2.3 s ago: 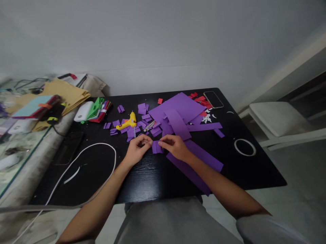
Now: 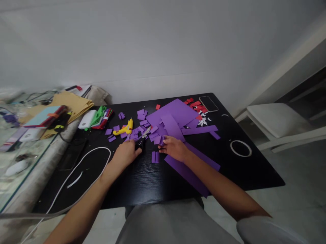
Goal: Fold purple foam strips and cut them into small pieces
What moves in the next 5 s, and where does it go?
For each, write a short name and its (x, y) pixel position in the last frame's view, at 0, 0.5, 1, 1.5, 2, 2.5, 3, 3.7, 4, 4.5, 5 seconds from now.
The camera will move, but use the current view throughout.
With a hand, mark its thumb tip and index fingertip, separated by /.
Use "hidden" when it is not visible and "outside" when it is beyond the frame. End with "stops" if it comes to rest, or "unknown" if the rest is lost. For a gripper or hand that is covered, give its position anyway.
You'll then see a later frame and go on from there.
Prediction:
black-handled scissors: (143, 138) (139, 142) (141, 149) (150, 156) (152, 153) stops
small purple foam strip: (158, 140) (160, 140) (161, 137) (164, 135) (162, 137) stops
left hand: (138, 148)/(135, 147) (139, 158)/(134, 156) (143, 164)/(138, 166) (148, 169)/(140, 175) (150, 164)/(144, 169) (149, 163)/(144, 168) stops

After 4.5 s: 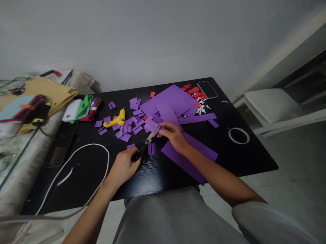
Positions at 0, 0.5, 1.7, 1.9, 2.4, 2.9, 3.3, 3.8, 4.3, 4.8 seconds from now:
black-handled scissors: (146, 143) (146, 143) (138, 126) (131, 125) (129, 127) (145, 145) (148, 142) stops
left hand: (143, 155)/(139, 160) (143, 154)/(138, 161) (152, 141)/(146, 136) (147, 138)/(142, 135) (139, 138)/(132, 141) (145, 157)/(136, 163) (148, 153)/(139, 158) (146, 153)/(140, 157) stops
right hand: (158, 130)/(156, 130) (157, 130)/(156, 130) (153, 137)/(155, 127) (154, 135)/(155, 130) (158, 130)/(160, 125) (162, 125)/(165, 120) (159, 128)/(162, 124) stops

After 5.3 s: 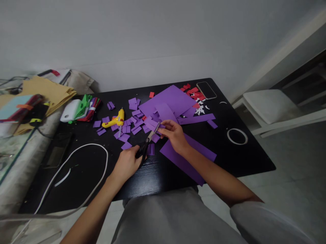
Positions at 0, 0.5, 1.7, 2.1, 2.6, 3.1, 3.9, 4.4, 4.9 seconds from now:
black-handled scissors: (148, 140) (145, 140) (99, 151) (125, 157) (139, 152) stops
small purple foam strip: (157, 126) (159, 126) (158, 130) (156, 129) (152, 133) stops
left hand: (145, 153)/(139, 158) (144, 152)/(137, 158) (105, 163)/(97, 161) (122, 164)/(118, 156) (134, 141)/(135, 142) (148, 135)/(147, 135) (150, 138)/(148, 134) stops
right hand: (158, 129)/(161, 125) (158, 128)/(162, 124) (158, 128)/(159, 126) (157, 129)/(157, 124) (154, 132)/(154, 127) (152, 135)/(154, 132) (149, 139)/(152, 136) (149, 139)/(153, 136) (149, 139)/(151, 132)

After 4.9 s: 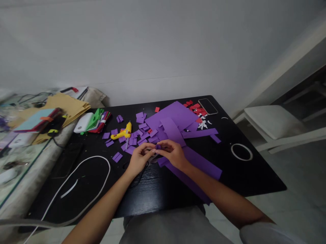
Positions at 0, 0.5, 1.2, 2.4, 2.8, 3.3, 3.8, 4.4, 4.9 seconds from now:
left hand: (156, 151)/(155, 147) (156, 149)/(155, 147) (156, 152)/(156, 147) (157, 152)/(157, 151) (158, 153)/(156, 152) (152, 152)/(157, 153) (158, 150)/(156, 153) (159, 150)/(156, 154) (158, 150)/(156, 149)
right hand: (156, 152)/(157, 145) (156, 152)/(156, 145) (157, 152)/(157, 146) (157, 153)/(155, 151) (158, 152)/(155, 151) (160, 145)/(158, 145) (157, 151)/(158, 146) stops

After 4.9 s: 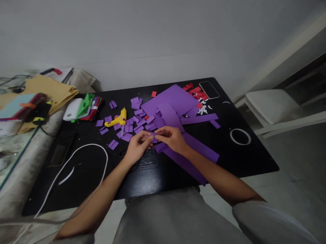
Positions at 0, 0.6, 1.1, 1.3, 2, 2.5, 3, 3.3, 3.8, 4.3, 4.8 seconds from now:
left hand: (154, 137)/(153, 136) (156, 147)/(154, 135) (156, 148)/(153, 135) (152, 141)/(151, 139) (151, 140)/(150, 142) (152, 141)/(151, 143) (153, 140)/(151, 141) (154, 139)/(152, 140) (154, 139)/(152, 140) (154, 137)/(152, 138) (153, 138)/(151, 134)
right hand: (154, 137)/(155, 133) (155, 139)/(155, 132) (154, 139)/(155, 133) (153, 142)/(154, 134) (152, 144)/(153, 138) (152, 145)/(154, 138) (152, 144)/(154, 138) (152, 142)/(154, 137) (153, 139)/(154, 139) (153, 136)/(155, 136) (155, 136)/(156, 134)

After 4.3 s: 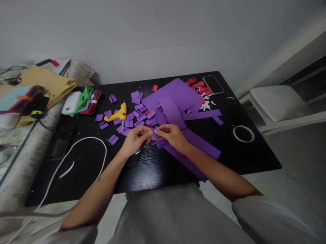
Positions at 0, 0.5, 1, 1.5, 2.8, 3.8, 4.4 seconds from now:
left hand: (155, 133)/(153, 134) (154, 133)/(152, 129) (153, 133)/(150, 127) (153, 133)/(147, 127) (152, 132)/(148, 128) (153, 133)/(152, 130) (154, 135)/(154, 129)

